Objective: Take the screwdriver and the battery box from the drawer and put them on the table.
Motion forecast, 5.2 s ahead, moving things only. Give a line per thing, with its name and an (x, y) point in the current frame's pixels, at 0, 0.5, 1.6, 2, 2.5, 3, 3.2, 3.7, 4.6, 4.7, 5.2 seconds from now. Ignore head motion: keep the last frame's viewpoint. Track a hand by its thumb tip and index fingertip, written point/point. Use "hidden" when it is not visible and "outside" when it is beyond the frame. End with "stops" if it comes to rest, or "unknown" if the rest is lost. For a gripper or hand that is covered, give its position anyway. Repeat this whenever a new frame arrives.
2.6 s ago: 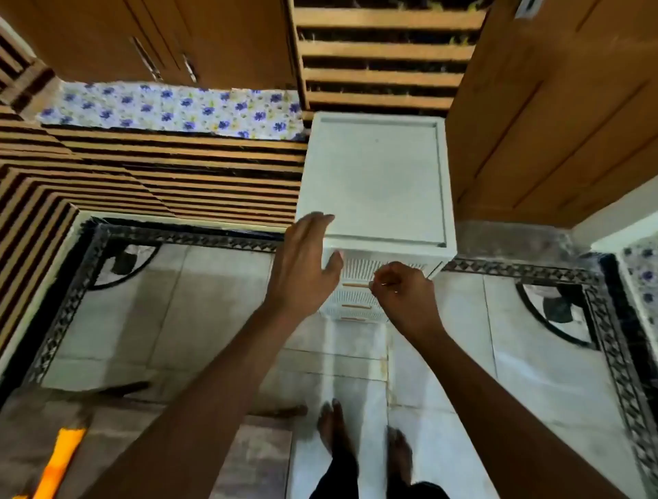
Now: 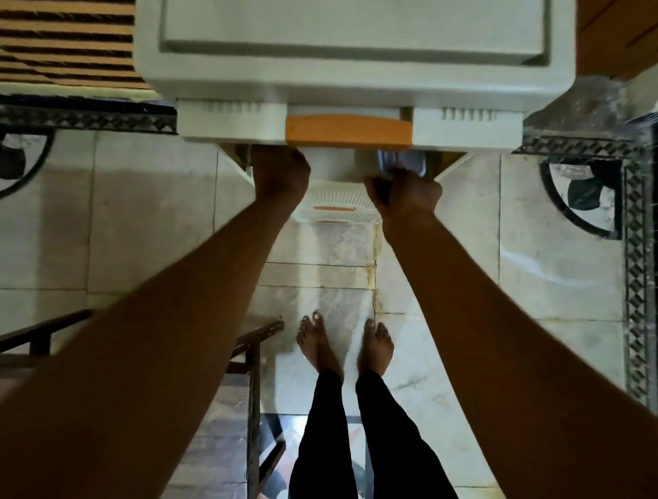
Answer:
yellow screwdriver: hidden (314, 196) outside outside outside outside outside outside hidden hidden hidden
blue battery box: (402, 163) (455, 200) outside outside outside outside outside outside hidden hidden hidden
white ribbed drawer front with orange handle: (350, 121) (350, 121) (352, 128) (349, 225) (343, 157) (342, 153) (344, 149) (355, 142) stops
right hand: (385, 170)/(392, 172) (471, 242)/(455, 271) (386, 181)/(374, 147) (374, 330)/(363, 315) (349, 232)/(351, 201) (382, 171)/(416, 190) (377, 163)/(403, 185) outside unknown

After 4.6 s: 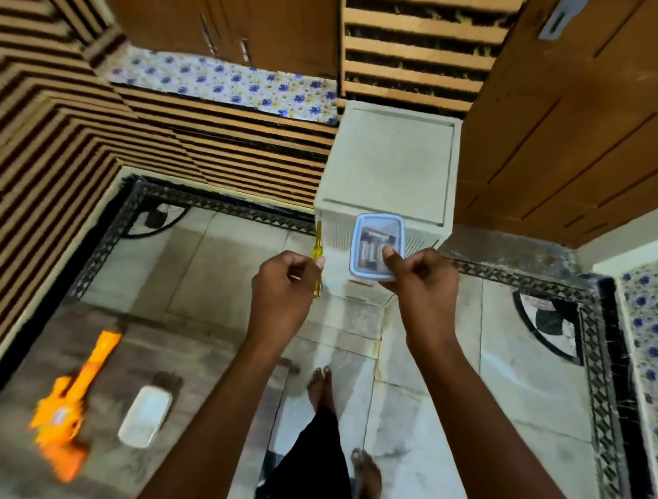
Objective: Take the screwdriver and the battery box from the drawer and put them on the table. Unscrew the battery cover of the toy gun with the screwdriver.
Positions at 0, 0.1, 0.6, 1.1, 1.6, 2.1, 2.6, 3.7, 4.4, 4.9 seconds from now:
yellow screwdriver: (318, 257) (297, 299) outside outside outside outside (93, 413) outside outside (83, 454)
blue battery box: (377, 246) (362, 280) outside outside outside (38, 472) (162, 442) (157, 451) stops
orange toy gun: (64, 409) (64, 409) (64, 409) (64, 409) (64, 409) (64, 409) (64, 409) (64, 409) (79, 392) (116, 361)
left hand: (320, 257)/(320, 271) (302, 300)/(300, 319) outside outside outside outside (97, 422)/(85, 429) outside outside/(3, 485) (56, 441)/(33, 430)
right hand: (387, 249)/(400, 275) (373, 285)/(390, 314) outside outside outside (16, 489)/(50, 484) (164, 448)/(167, 448) outside outside (77, 452)/(74, 455)

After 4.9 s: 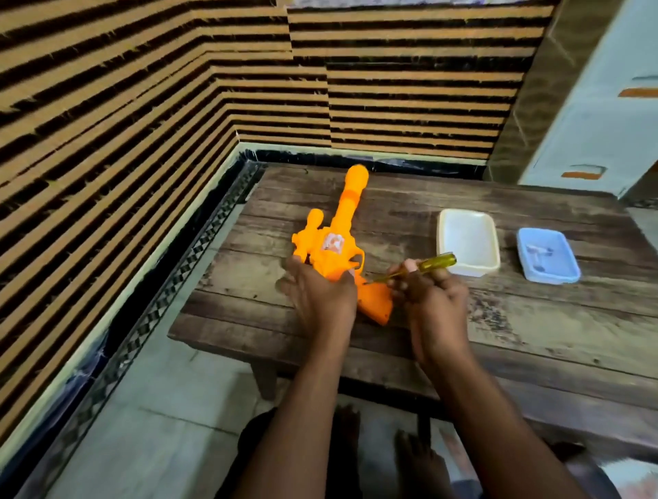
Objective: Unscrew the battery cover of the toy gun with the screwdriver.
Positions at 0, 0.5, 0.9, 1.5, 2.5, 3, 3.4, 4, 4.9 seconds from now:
yellow screwdriver: (416, 268) (436, 269) (436, 262) (397, 254) (382, 256) (382, 262) (381, 261) (385, 253) (379, 258)
orange toy gun: (334, 240) (349, 231) (350, 231) (348, 232) (343, 231) stops
left hand: (350, 268)/(305, 258) (366, 255)/(351, 254) (374, 264)/(366, 254) (378, 259)/(369, 262) (369, 264)/(369, 257) stops
right hand: (406, 264)/(405, 265) (434, 261)/(429, 262) (429, 257)/(420, 267) (388, 265)/(392, 232) (395, 255)/(380, 222) (389, 254)/(380, 237) (387, 242)/(382, 225) (396, 236)/(389, 219) (390, 245)/(376, 223)

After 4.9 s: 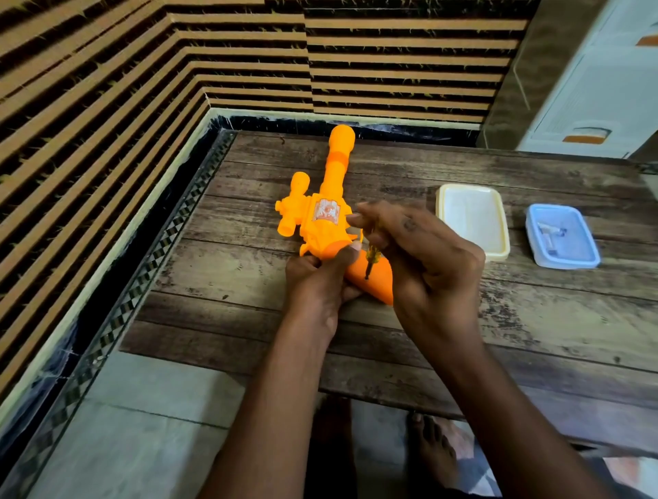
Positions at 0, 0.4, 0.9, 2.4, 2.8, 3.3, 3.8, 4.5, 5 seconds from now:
right hand: (385, 237)/(368, 211) (382, 231)/(374, 200) (386, 227)/(374, 215) (377, 242)/(369, 219) (379, 233)/(368, 214) (370, 239)/(370, 221) (381, 226)/(375, 206) (377, 233)/(376, 214) (393, 232)/(383, 209)

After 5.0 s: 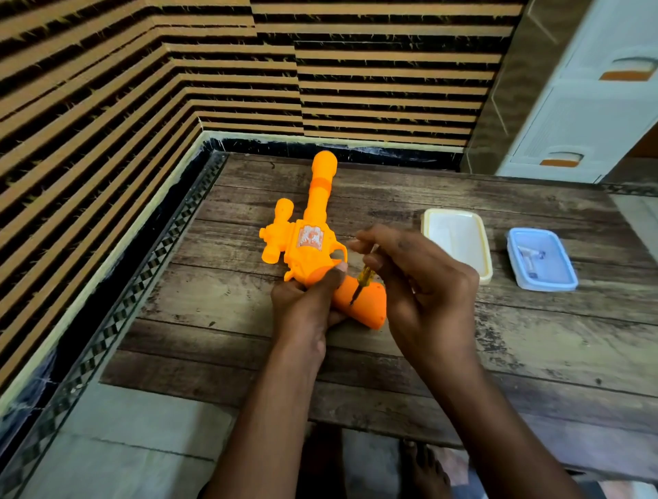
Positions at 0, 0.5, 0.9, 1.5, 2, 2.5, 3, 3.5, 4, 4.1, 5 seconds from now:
right hand: (378, 257)/(367, 235) (372, 257)/(363, 232) (365, 258)/(361, 234) (377, 255)/(367, 221) (358, 260)/(358, 232) (376, 257)/(363, 230) (364, 259)/(364, 227) (371, 260)/(359, 231) (382, 260)/(366, 221) (370, 258)/(362, 229) (368, 253)/(363, 226)

